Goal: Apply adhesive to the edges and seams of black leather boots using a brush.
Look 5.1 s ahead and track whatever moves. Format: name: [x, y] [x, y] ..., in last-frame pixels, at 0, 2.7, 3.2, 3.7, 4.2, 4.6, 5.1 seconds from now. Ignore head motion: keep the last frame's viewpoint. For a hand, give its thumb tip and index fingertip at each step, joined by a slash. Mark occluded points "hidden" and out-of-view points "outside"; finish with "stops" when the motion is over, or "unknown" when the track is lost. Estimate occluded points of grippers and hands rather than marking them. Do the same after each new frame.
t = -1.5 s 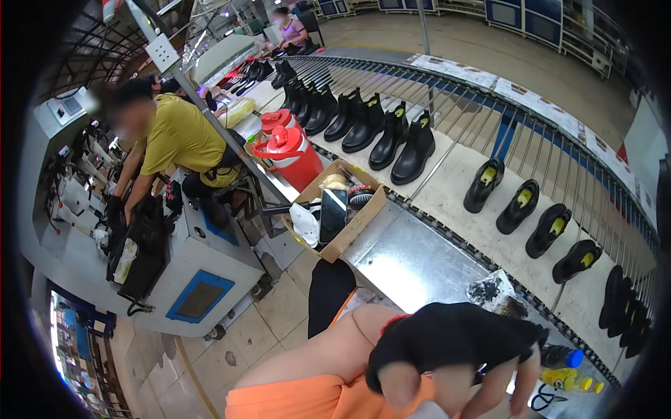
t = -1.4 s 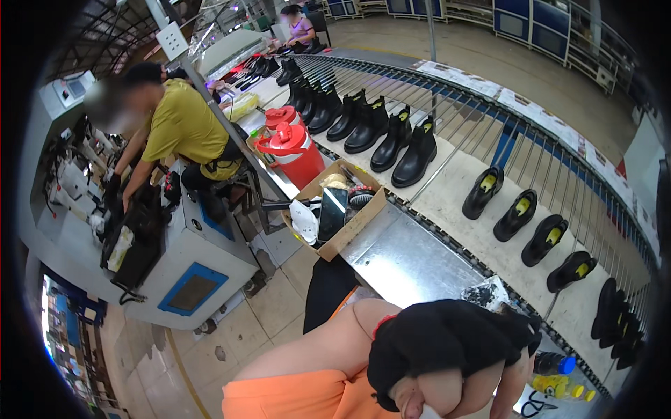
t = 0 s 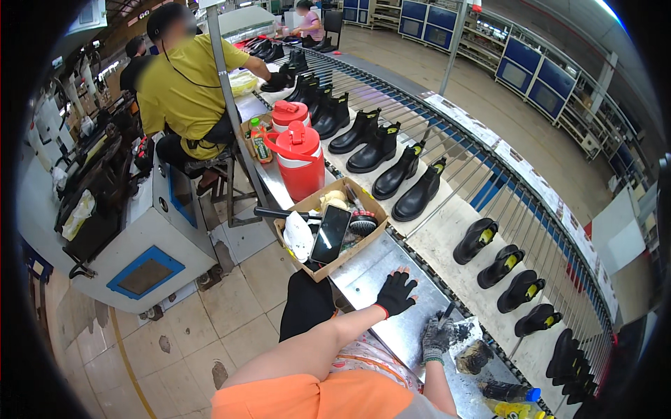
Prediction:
small black-handled brush: [448, 312] [439, 312] [442, 312] [446, 312] [453, 319] [440, 319] [425, 320]
right hand: [433, 318]/[435, 318] [427, 320]/[431, 316] [432, 318]/[434, 321] [431, 319]/[435, 318] [432, 323]/[433, 325] [431, 364]/[428, 364] [413, 328]/[416, 330]

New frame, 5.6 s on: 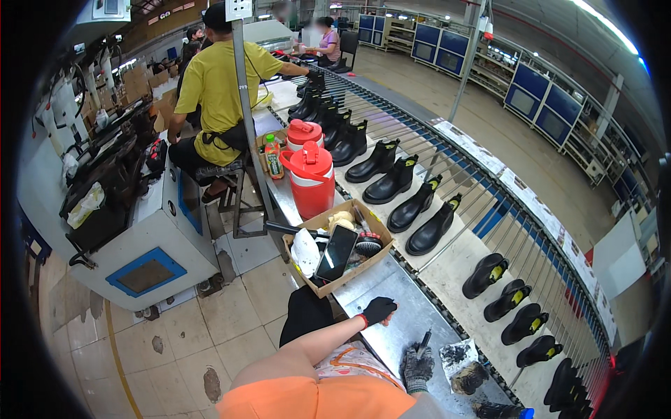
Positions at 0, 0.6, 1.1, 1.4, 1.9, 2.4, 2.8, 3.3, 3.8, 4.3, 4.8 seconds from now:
left hand: [399, 304]/[391, 313] [399, 304]/[392, 313] [398, 304]/[391, 314] [398, 305]/[391, 314] [398, 309]/[396, 310] [395, 316]/[398, 301] stops

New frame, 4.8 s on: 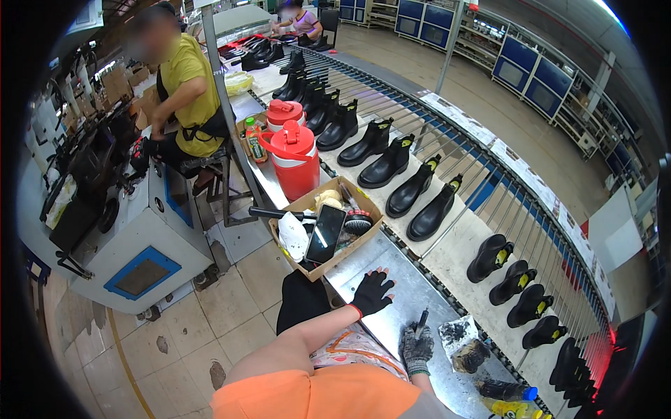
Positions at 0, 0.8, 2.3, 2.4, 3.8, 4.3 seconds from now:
small black-handled brush: [423, 321] [423, 321] [470, 362] [468, 363] [426, 329] [433, 329]
left hand: [392, 296]/[394, 281] [392, 296]/[394, 280] [387, 288]/[389, 268] [389, 288]/[390, 269] [375, 290]/[380, 271] [387, 292]/[389, 275]
right hand: [408, 330]/[413, 330] [410, 329]/[415, 328] [451, 359]/[446, 359] [446, 364]/[441, 362] [412, 336]/[415, 334] [418, 335]/[433, 324]

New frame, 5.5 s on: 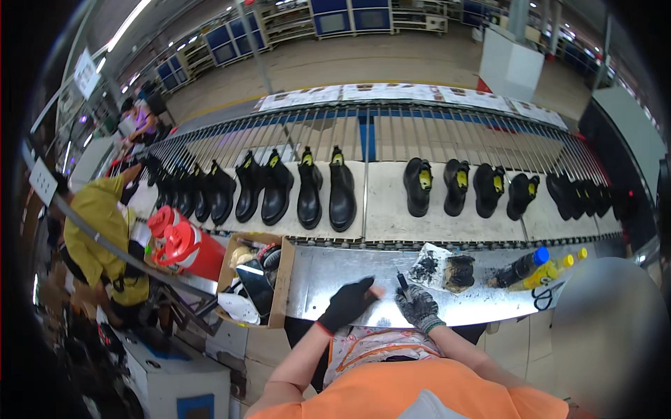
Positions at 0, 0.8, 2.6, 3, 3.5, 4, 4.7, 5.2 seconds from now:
small black-handled brush: [403, 283] [396, 279] hidden hidden hidden [495, 300] [433, 284] [432, 284]
left hand: [373, 317]/[371, 306] [448, 316]/[456, 299] [411, 334]/[417, 312] [411, 321]/[413, 309] [403, 321]/[401, 303] [400, 308]/[393, 293] [390, 274]/[384, 265] [380, 272]/[374, 270]
right hand: [398, 296]/[403, 294] [396, 296]/[400, 292] [512, 364]/[512, 361] [504, 349]/[503, 347] [505, 330]/[503, 329] [474, 306]/[472, 303] [419, 296]/[425, 295] [418, 296]/[426, 293]

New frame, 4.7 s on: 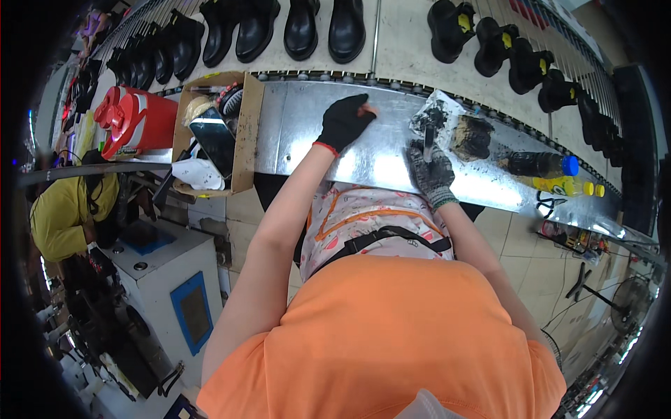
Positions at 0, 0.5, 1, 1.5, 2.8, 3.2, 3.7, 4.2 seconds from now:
small black-handled brush: [429, 138] [429, 138] [428, 131] [421, 134] [420, 133] [418, 135] [417, 136] [400, 128]
left hand: [377, 117]/[370, 106] [364, 114]/[357, 111] [361, 112]/[353, 103] [360, 112]/[351, 102] [366, 115]/[359, 90] [368, 115]/[361, 91] [366, 115]/[357, 92] [378, 118]/[372, 102]
right hand: [412, 150]/[418, 149] [410, 150]/[420, 148] [408, 152]/[422, 151] [408, 148]/[417, 143] [403, 150]/[403, 148] [403, 149]/[409, 145] [401, 152]/[413, 144] [401, 148]/[407, 140]

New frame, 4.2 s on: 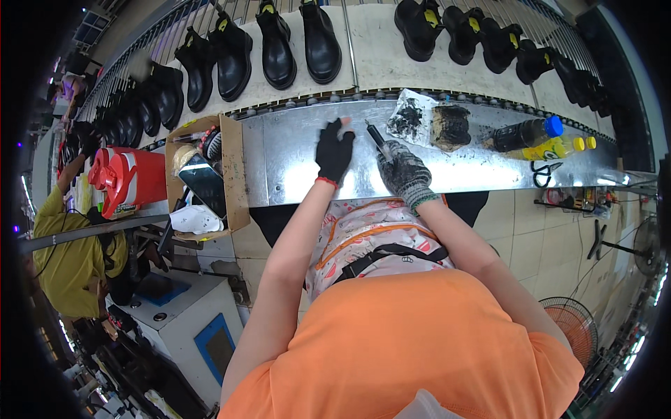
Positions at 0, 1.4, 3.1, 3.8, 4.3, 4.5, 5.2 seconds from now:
small black-handled brush: [376, 138] [381, 147] [426, 144] [422, 153] [419, 154] [418, 155] [413, 157]
black leather boot: [321, 46] [321, 46] [321, 46] [321, 46] [321, 46] [321, 46] [337, 40]
left hand: [352, 134]/[343, 119] [372, 132]/[365, 118] [382, 165]/[374, 135] [378, 158]/[368, 131] [380, 163]/[372, 135] [372, 162]/[364, 134] [344, 32]/[312, 26]
right hand: [381, 157]/[386, 148] [379, 169]/[392, 152] [406, 164]/[413, 158] [408, 158]/[412, 161] [438, 159]/[431, 164] [414, 163]/[417, 166] [402, 169]/[412, 165]

